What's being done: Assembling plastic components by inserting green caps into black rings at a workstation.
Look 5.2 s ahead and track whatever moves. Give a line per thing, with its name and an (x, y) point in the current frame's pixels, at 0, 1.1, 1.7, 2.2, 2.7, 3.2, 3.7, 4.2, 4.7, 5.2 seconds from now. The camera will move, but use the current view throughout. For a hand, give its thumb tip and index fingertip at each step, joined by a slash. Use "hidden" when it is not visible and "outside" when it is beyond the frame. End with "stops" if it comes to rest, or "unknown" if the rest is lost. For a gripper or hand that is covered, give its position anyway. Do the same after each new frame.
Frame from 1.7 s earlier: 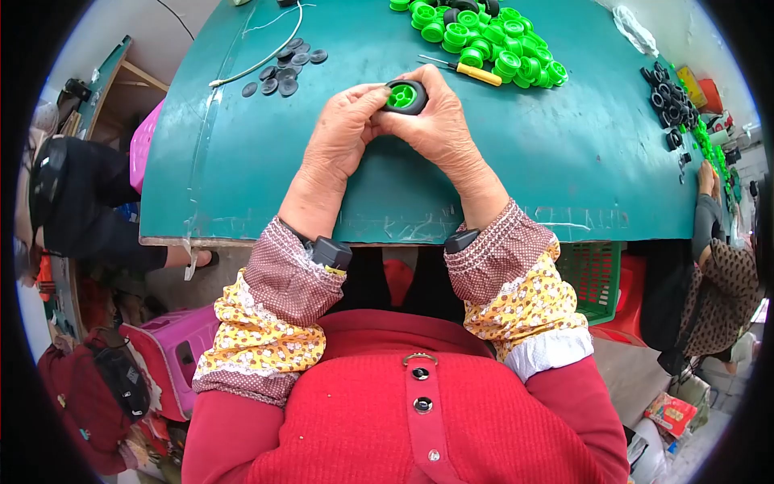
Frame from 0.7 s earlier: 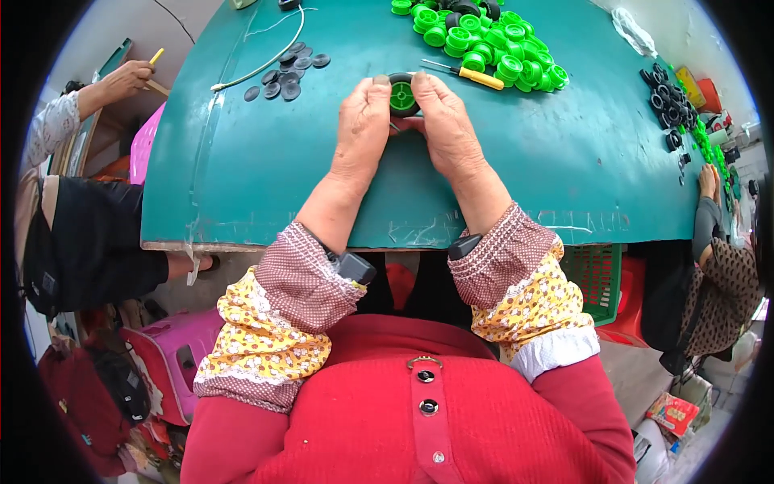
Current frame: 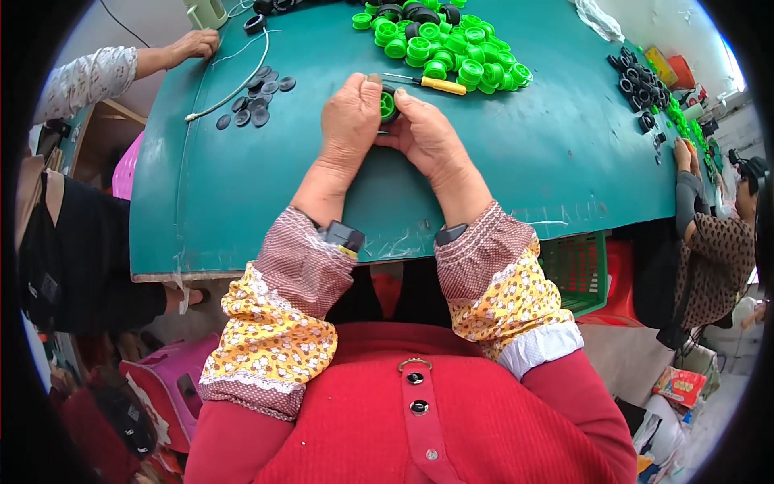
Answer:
black toy wheel with green spoked hub: (386, 105) (382, 110) (445, 174) (427, 216) (381, 214) (386, 213) (398, 193) (384, 196) (385, 175) (382, 185)
left hand: (374, 79)/(368, 88) (390, 116)/(383, 114) (442, 177)/(435, 176) (405, 168)/(456, 200) (364, 171)/(403, 183) (362, 168)/(389, 180) (379, 187)/(401, 189) (368, 178)/(387, 180) (369, 173)/(383, 170) (356, 170)/(377, 170)
right hand: (401, 87)/(378, 97) (402, 87)/(376, 102) (459, 152)/(440, 148) (433, 254)/(433, 197) (383, 252)/(389, 200) (381, 256)/(385, 190) (416, 196)/(406, 174) (400, 189)/(393, 179) (401, 171)/(394, 157) (363, 219)/(364, 147)

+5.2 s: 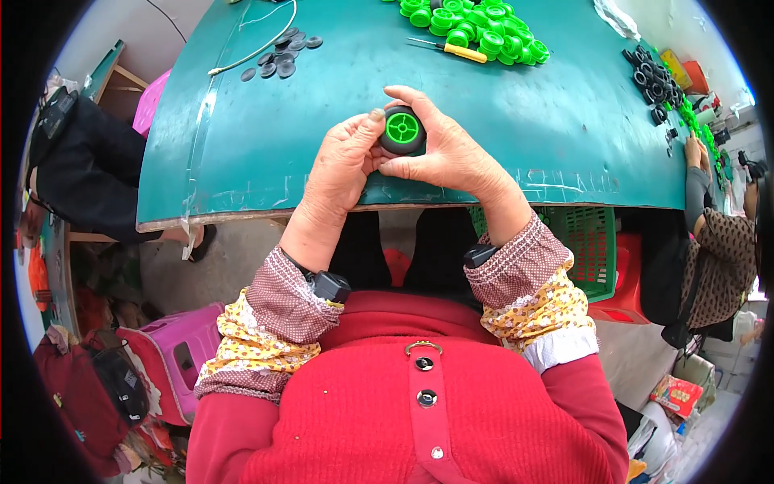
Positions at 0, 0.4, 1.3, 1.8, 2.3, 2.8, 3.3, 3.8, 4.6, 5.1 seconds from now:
black toy wheel with green spoked hub: (403, 129) (404, 114) (396, 123) (386, 140) (389, 128) (394, 130) (394, 131) (399, 133) (364, 131) (551, 169)
left hand: (378, 112)/(398, 117) (369, 107)/(398, 123) (366, 107)/(392, 117) (370, 108)/(390, 111) (395, 132)/(394, 119) (404, 124)/(409, 129) (401, 126)/(408, 130) (386, 109)/(406, 116) (344, 97)/(382, 108) (344, 104)/(389, 115)
right hand: (382, 161)/(387, 92) (375, 137)/(397, 96) (370, 153)/(385, 102) (369, 166)/(377, 94) (372, 158)/(380, 100) (381, 161)/(381, 114) (375, 163)/(384, 112) (386, 167)/(389, 106) (367, 160)/(366, 104) (526, 190)/(558, 151)

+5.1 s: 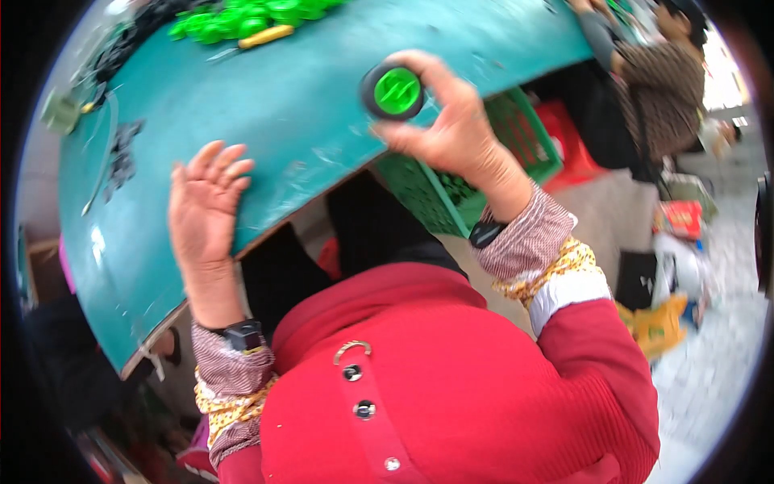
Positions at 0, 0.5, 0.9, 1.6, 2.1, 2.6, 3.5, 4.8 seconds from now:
green plastic wheel hub: hidden (174, 26) (174, 26) (179, 29) (222, 59) (202, 82) (175, 82) (177, 89)
black rubber tire with white lettering: hidden (96, 91) (96, 91) (96, 91) (96, 91) (96, 94) (170, 102) (175, 97)
left hand: (173, 166)/(216, 144) (209, 144)/(235, 137) (155, 86)/(160, 85) (190, 40)/(177, 29) (181, 84)/(162, 64) (107, 93)/(90, 90) (151, 112)/(166, 92) (126, 113)/(180, 69)
right hand: (380, 129)/(392, 68) (501, 129)/(509, 108) (356, 32)/(355, 15) outside/(310, 3) (227, 40)/(215, 57) (202, 80)/(204, 97) (172, 95)/(177, 78) (131, 48)/(156, 55)

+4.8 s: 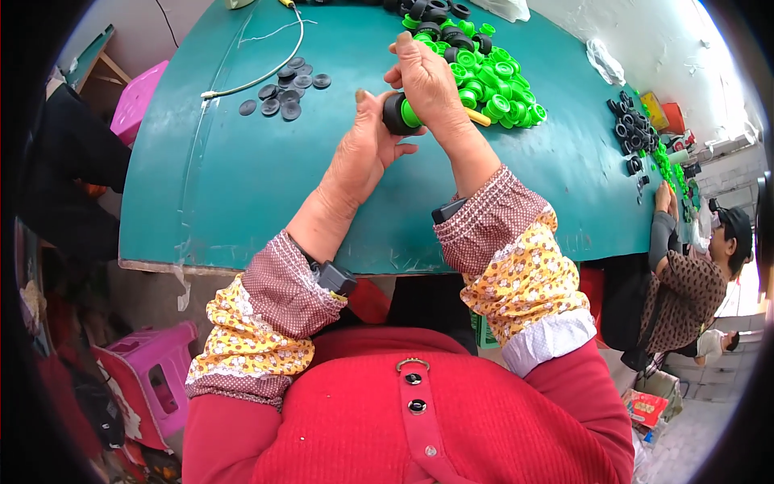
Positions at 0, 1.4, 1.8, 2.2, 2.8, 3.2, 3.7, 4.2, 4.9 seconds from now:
green plastic wheel hub: (410, 114) hidden (392, 109) (392, 120) (407, 125) (396, 122) (384, 111) (402, 124) (397, 120)
black rubber tire with white lettering: (397, 114) (391, 108) (389, 108) (388, 115) (399, 121) (390, 118) (381, 109) (396, 120) (392, 117)
left hand: (361, 87)/(412, 94) (411, 119)/(392, 87) (403, 119)/(375, 87) (402, 125)/(396, 122) (417, 135)/(409, 131) (404, 128)/(399, 124) (399, 116)/(394, 119) (411, 133)/(404, 136) (403, 129)/(399, 130)
right hand: (400, 35)/(392, 53) (404, 57)/(390, 69) (403, 107)/(387, 102) (398, 110)/(381, 103) (414, 93)/(393, 111) (409, 94)/(388, 109) (406, 101)/(390, 106) (412, 102)/(393, 114) (412, 98)/(389, 112)

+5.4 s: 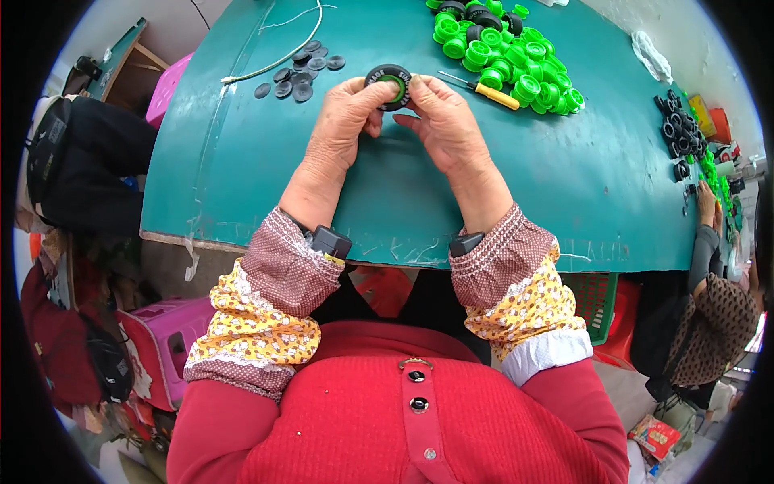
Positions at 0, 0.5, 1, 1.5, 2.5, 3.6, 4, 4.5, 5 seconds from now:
green plastic wheel hub: (391, 88) (396, 89) (396, 95) (406, 99) (409, 98) (375, 82) (394, 93) (402, 100) (384, 90)
black rubber tire with white lettering: (389, 87) (395, 88) (394, 92) (401, 97) (404, 97) (376, 83) (391, 92) (398, 97) (384, 92)
left hand: (397, 90)/(397, 97) (402, 95)/(402, 97) (410, 96)/(411, 106) (416, 108)/(416, 117) (417, 106)/(420, 112) (375, 74)/(390, 87) (410, 95)/(405, 100) (414, 105)/(418, 106) (397, 93)/(407, 100)
right hand: (415, 76)/(396, 85) (423, 72)/(402, 86) (419, 74)/(400, 98) (424, 76)/(406, 99) (428, 73)/(403, 89) (407, 83)/(393, 91) (415, 76)/(397, 84) (420, 76)/(399, 91) (384, 113)/(387, 86)

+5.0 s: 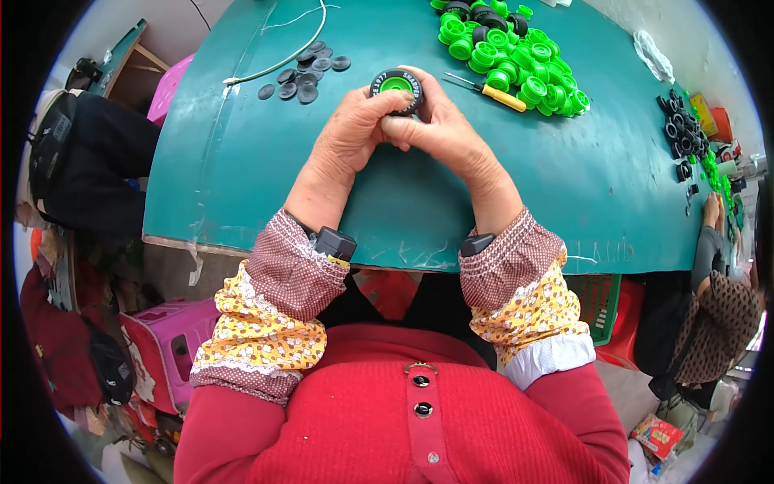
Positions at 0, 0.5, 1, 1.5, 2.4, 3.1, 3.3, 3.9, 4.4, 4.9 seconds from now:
green plastic wheel hub: (395, 90) (383, 105) (385, 104) (404, 134) (439, 146) (388, 80) (392, 84) (385, 85) (374, 81) (385, 87)
black rubber tire with white lettering: (395, 92) (383, 107) (385, 105) (404, 134) (446, 141) (385, 79) (388, 83) (380, 82) (368, 78) (378, 82)
yellow-handled screwdriver: (493, 93) (493, 93) (493, 93) (493, 93) (493, 93) (485, 90) (489, 90) (446, 105) (425, 127) (426, 133)
left hand: (409, 93)/(418, 100) (371, 69)/(394, 81) (370, 67)/(387, 81) (397, 130)/(408, 125) (423, 131)/(433, 144) (377, 64)/(396, 61) (386, 71)/(399, 70) (398, 84)/(398, 69) (385, 81)/(384, 62) (394, 92)/(394, 69)
right hand: (396, 114)/(398, 86) (376, 140)/(389, 77) (374, 137)/(387, 84) (413, 138)/(405, 128) (443, 159)/(455, 140) (485, 109)/(492, 98) (488, 98)/(494, 86) (435, 88)/(434, 85) (412, 92)/(399, 73) (403, 98)/(398, 79)

